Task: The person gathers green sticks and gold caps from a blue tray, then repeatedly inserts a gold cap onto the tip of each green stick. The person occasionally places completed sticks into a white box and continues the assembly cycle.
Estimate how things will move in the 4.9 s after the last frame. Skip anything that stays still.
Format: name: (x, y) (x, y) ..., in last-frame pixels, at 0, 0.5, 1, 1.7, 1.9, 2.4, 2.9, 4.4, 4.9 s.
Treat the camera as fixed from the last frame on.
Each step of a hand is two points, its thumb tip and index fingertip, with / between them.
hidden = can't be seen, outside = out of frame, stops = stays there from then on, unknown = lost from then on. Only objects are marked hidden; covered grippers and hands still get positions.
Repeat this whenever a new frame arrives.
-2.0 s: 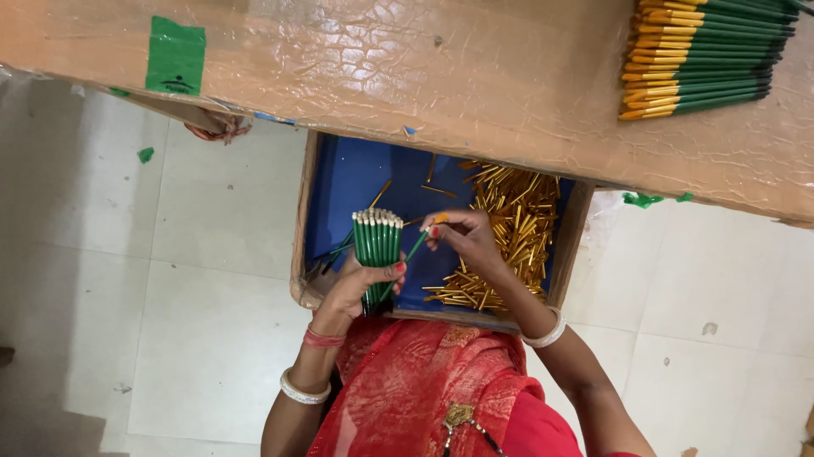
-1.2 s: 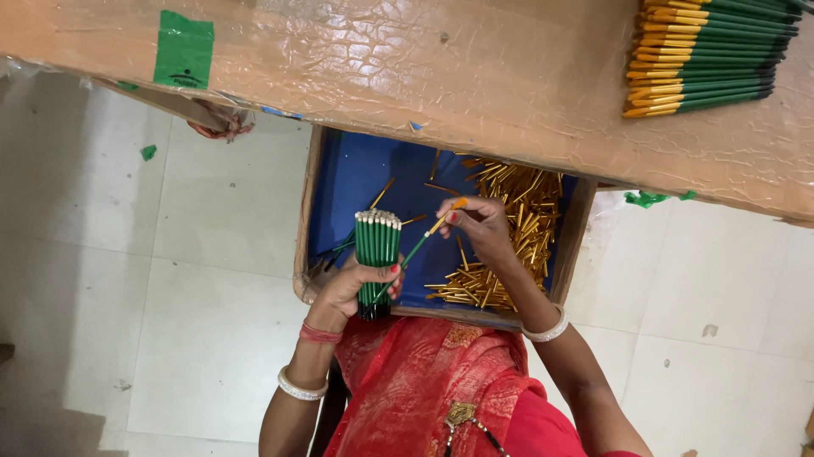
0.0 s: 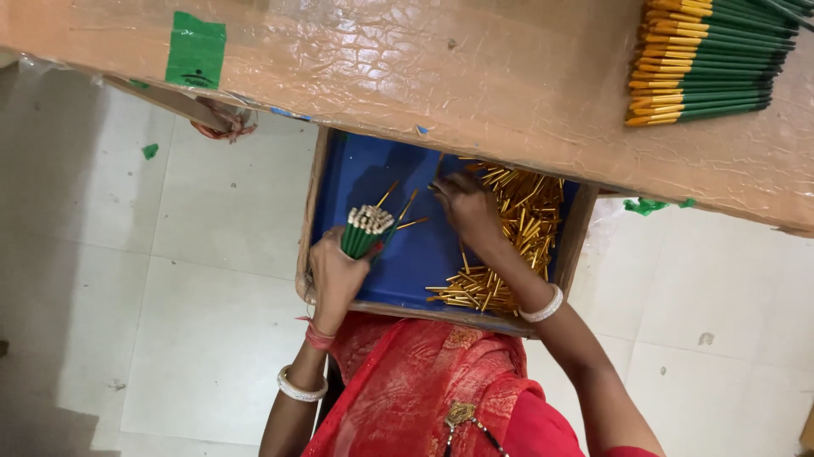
bundle of green sticks: (362, 234) (386, 250) (390, 244) (388, 254) (391, 246) (363, 232) (397, 245) (395, 249) (380, 228)
gold brush cap: (445, 195) (447, 201) (445, 210) (443, 219) (436, 223) (425, 230) hidden hidden hidden
green stick: hidden hidden (411, 248) (413, 258) (412, 255) (391, 252) hidden hidden hidden
gold brush cap: hidden hidden hidden hidden hidden hidden hidden (454, 221) (433, 215)
green stick: hidden hidden hidden hidden hidden hidden hidden (419, 259) (398, 236)
left hand: (373, 247)/(356, 234) (406, 265)/(406, 254) (410, 264)/(405, 260) (408, 275)/(408, 268) (412, 272)/(410, 263) (375, 248)/(364, 234) (416, 261)/(417, 252) (412, 263)/(417, 263) (374, 249)/(372, 228)
right hand: (435, 197)/(434, 185) (443, 206)/(442, 197) (448, 206)/(438, 208) (446, 213)/(438, 216) (439, 217)/(432, 219) (469, 235)/(455, 227) (461, 238)/(462, 230) (456, 216)/(448, 217) (442, 254)/(429, 246)

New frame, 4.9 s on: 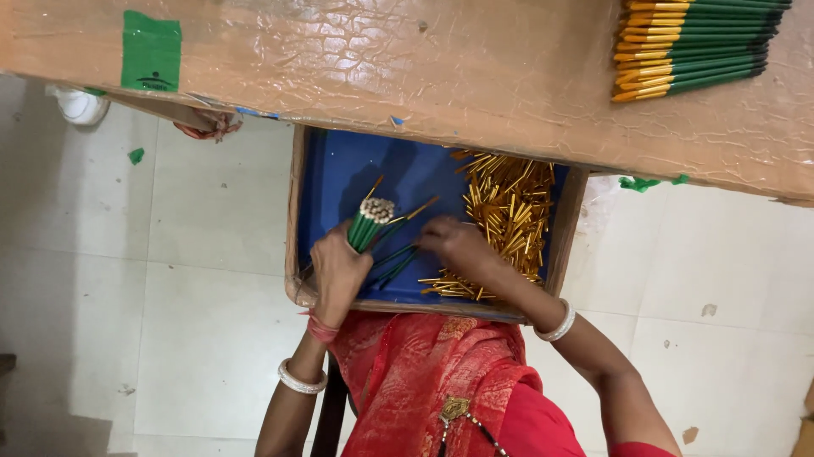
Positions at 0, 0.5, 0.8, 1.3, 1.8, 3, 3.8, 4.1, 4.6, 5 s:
bundle of green sticks: (369, 225) (389, 242) (389, 238) (390, 238) (383, 240) (393, 247) (360, 236) (384, 245) (389, 247) (391, 241)
gold brush cap: hidden hidden hidden hidden hidden (490, 197) (391, 190) stops
green stick: hidden hidden hidden (431, 232) (428, 236) (431, 258) hidden hidden (356, 231) (356, 231)
gold brush cap: hidden hidden hidden hidden hidden hidden hidden (461, 199) (457, 215) (436, 214)
left hand: (364, 246)/(361, 225) (408, 254)/(411, 250) (413, 256)/(415, 246) (416, 255)/(415, 248) (407, 254)/(403, 251) (412, 264)/(414, 259) (372, 251)/(365, 234) (408, 262)/(406, 255) (408, 265)/(414, 268) (377, 262)/(380, 235)
right hand: (433, 248)/(420, 240) (429, 265)/(415, 258) (458, 221)/(447, 216) (463, 216)/(469, 208) (481, 201)/(481, 198) (479, 210)/(483, 193) (468, 184)/(463, 175) (459, 199)/(455, 191) (453, 217)/(450, 211) (446, 216)/(447, 190)

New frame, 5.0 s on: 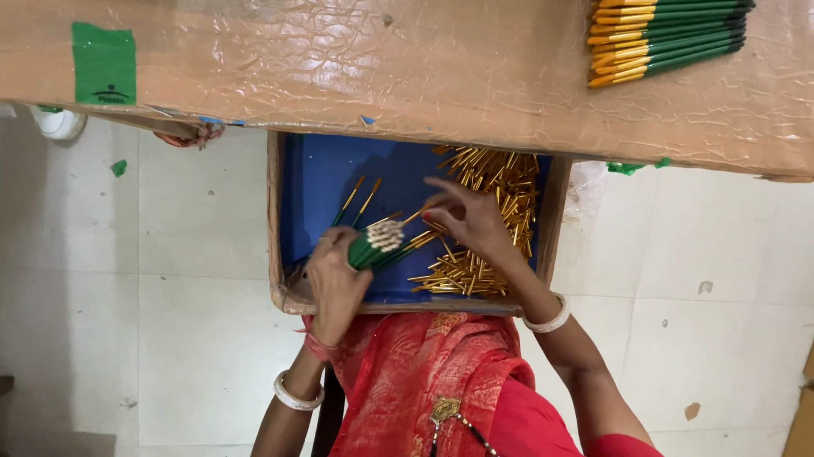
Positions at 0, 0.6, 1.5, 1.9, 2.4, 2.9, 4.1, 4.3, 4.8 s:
bundle of green sticks: (374, 245) (375, 249) (383, 252) (394, 244) (382, 247) (382, 250) (383, 246) (358, 244) (415, 258)
gold brush cap: hidden (457, 219) (449, 215) (431, 207) (417, 208) hidden hidden hidden hidden
gold brush cap: hidden hidden hidden hidden (448, 222) (449, 211) (438, 219) (413, 216) hidden
left hand: (361, 267)/(362, 240) (403, 265)/(400, 257) (403, 267)/(406, 257) (379, 267)/(382, 244) (400, 262)/(403, 249) (407, 270)/(404, 264) (400, 269)/(392, 259) (365, 248)/(352, 239) (425, 288)/(422, 271)
right hand: (428, 215)/(427, 189) (459, 218)/(456, 215) (449, 215)/(445, 209) (432, 218)/(429, 199) (443, 224)/(444, 215) (456, 206)/(446, 207) (438, 217)/(429, 217) (450, 207)/(443, 198) (450, 230)/(444, 222)

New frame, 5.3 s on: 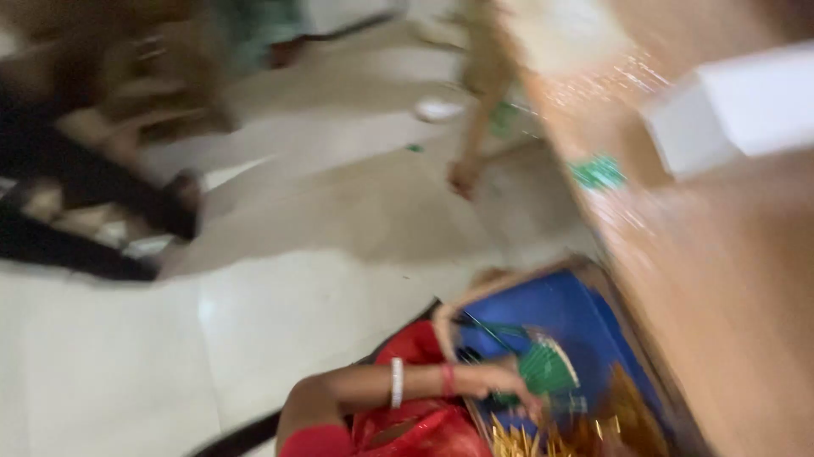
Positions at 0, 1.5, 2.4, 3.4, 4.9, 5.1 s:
bundle of green sticks: (544, 369) (541, 368) (550, 379) (539, 367) (545, 383) (529, 333)
gold brush cap: hidden hidden (630, 433) (582, 382) hidden hidden
gold brush cap: hidden hidden hidden hidden (591, 394) (586, 376)
left hand: (535, 407)/(540, 408) (523, 360)/(541, 355) (556, 412)/(553, 410) (515, 360)/(539, 349) (522, 374)/(549, 368) (533, 361)/(538, 360)
right hand: (580, 413)/(578, 404) (615, 420)/(622, 406) (635, 437)/(630, 429) (612, 399)/(620, 385) (605, 407)/(607, 394) (640, 410)/(651, 392)

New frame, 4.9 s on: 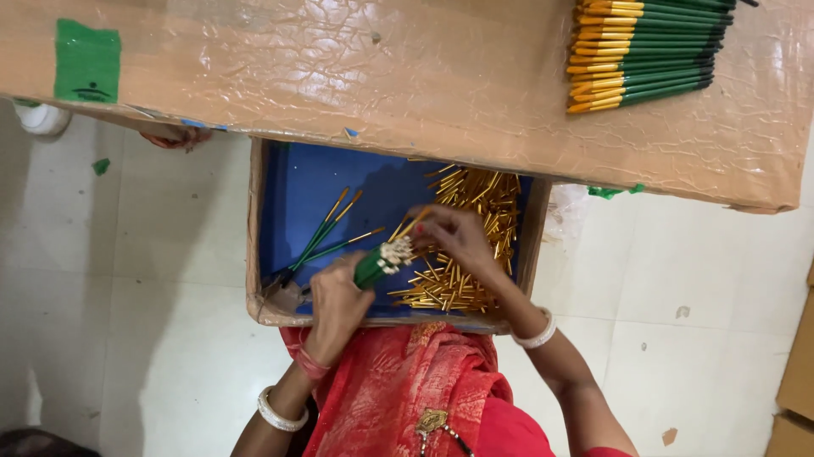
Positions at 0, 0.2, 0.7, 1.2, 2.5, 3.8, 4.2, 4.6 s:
bundle of green sticks: (380, 263) (331, 248) (369, 256) (371, 259) (357, 262) (359, 265) (378, 261) (367, 261)
gold brush cap: (411, 225) (395, 219) hidden hidden hidden hidden hidden hidden
left hand: (363, 279)/(369, 251) (358, 261)/(360, 253) (393, 278)/(392, 269) (399, 278)/(401, 276) (382, 281)/(383, 273) (389, 278)/(390, 266) (402, 281)/(404, 272) (396, 278)/(400, 275)
right hand: (425, 222)/(418, 210) (448, 185)/(439, 166) (457, 205)/(450, 189) (449, 216)/(447, 208) (429, 209)/(425, 202) (431, 199)/(427, 190) (444, 207)/(443, 197) (447, 206)/(444, 197)

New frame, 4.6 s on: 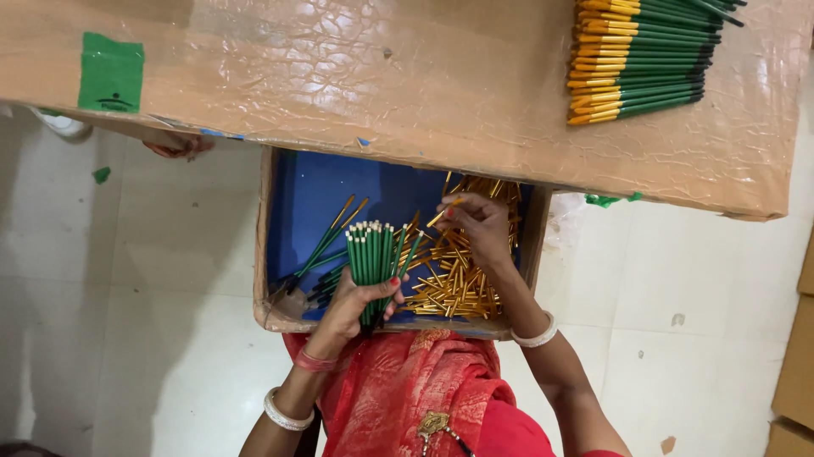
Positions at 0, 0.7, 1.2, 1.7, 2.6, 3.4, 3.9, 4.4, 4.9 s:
gold brush cap: (444, 212) (433, 228) (432, 233) (428, 234) (415, 227) hidden hidden hidden hidden
gold brush cap: hidden hidden hidden hidden hidden (448, 216) (439, 221) (412, 227) hidden
left hand: (399, 279)/(402, 276) (389, 281)/(397, 282) (391, 284)/(398, 283) (384, 281)/(395, 283) (366, 282)/(368, 261) (383, 272)/(386, 265) (386, 280)/(391, 271) (366, 285)/(367, 266) (377, 278)/(381, 259)
right hand: (450, 209)/(447, 201) (443, 219)/(442, 211) (444, 220)/(443, 213) (439, 219)/(440, 214) (419, 223)/(419, 216) (446, 216)/(441, 211) (439, 221)/(432, 222) (414, 229)/(409, 228) (429, 193)/(433, 186)

